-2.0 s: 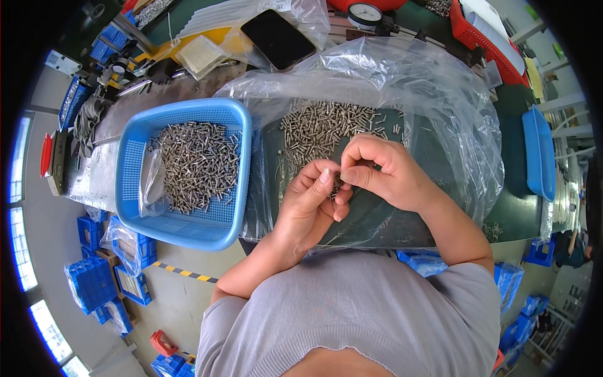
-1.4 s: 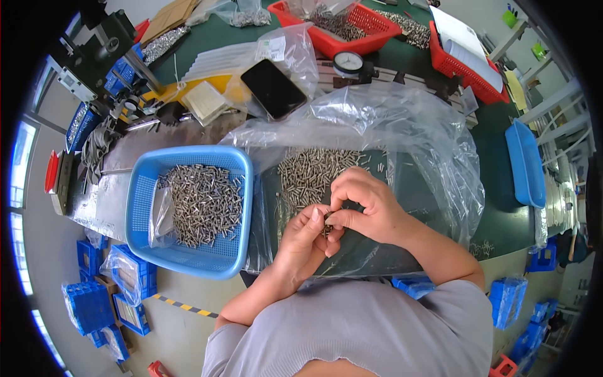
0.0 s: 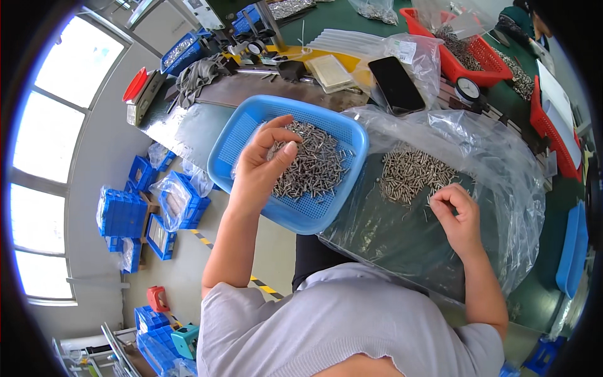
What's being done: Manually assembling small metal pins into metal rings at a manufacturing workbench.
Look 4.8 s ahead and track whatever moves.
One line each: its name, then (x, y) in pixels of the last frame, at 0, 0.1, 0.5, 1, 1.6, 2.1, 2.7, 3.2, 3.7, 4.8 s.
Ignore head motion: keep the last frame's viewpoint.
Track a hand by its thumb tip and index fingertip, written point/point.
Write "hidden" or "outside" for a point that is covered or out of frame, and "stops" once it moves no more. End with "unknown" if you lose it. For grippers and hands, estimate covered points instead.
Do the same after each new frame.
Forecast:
small metal ring: hidden hidden (268, 136) (256, 137) (421, 215) (421, 217) (420, 218) (423, 219) (420, 215) (422, 212)
left hand: (293, 144)/(298, 139) (290, 140)/(293, 133) (262, 130)/(271, 129) (249, 136)/(260, 129) (415, 202)/(423, 210) (417, 204)/(423, 214) (415, 209)/(425, 213) (417, 211)/(428, 212) (415, 207)/(422, 209) (415, 206)/(423, 210)
right hand: (434, 202)/(438, 202) (435, 202)/(439, 202) (447, 189)/(450, 189) (435, 211)/(437, 205) (439, 205)/(441, 205) (428, 219)/(433, 217) (431, 220)/(436, 213) (434, 202)/(434, 195) (430, 216)/(433, 211) (441, 218)/(445, 205)

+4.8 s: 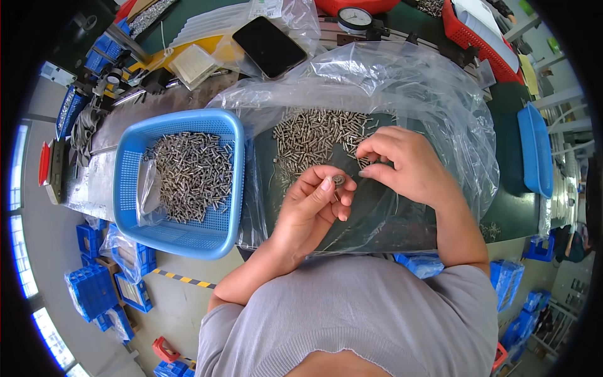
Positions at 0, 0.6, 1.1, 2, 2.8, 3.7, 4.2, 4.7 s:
small metal pin: hidden hidden hidden hidden (343, 156) (335, 182) (335, 184) (342, 183)
right hand: (367, 175)/(366, 159) (350, 156)/(348, 148) (344, 161)/(344, 153) (347, 161)/(350, 158) (350, 157)/(345, 152) (344, 183)/(346, 175) (345, 185)/(340, 179) (348, 187)/(346, 174)

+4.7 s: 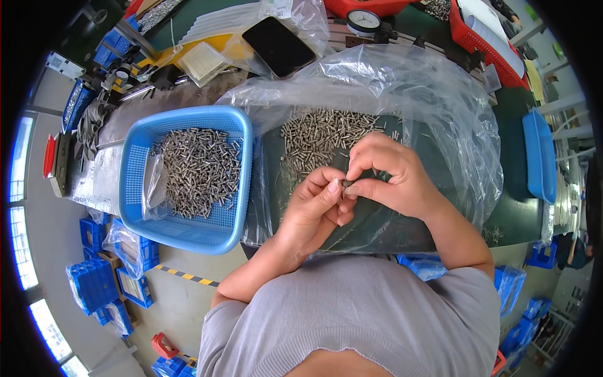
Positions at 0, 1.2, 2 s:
small metal ring: (344, 186) (342, 183) (321, 185)
left hand: (334, 177)/(344, 181) (332, 178)/(342, 176) (301, 178)/(322, 172)
right hand: (354, 187)/(352, 174) (349, 182)/(354, 178) (360, 160)/(360, 155)

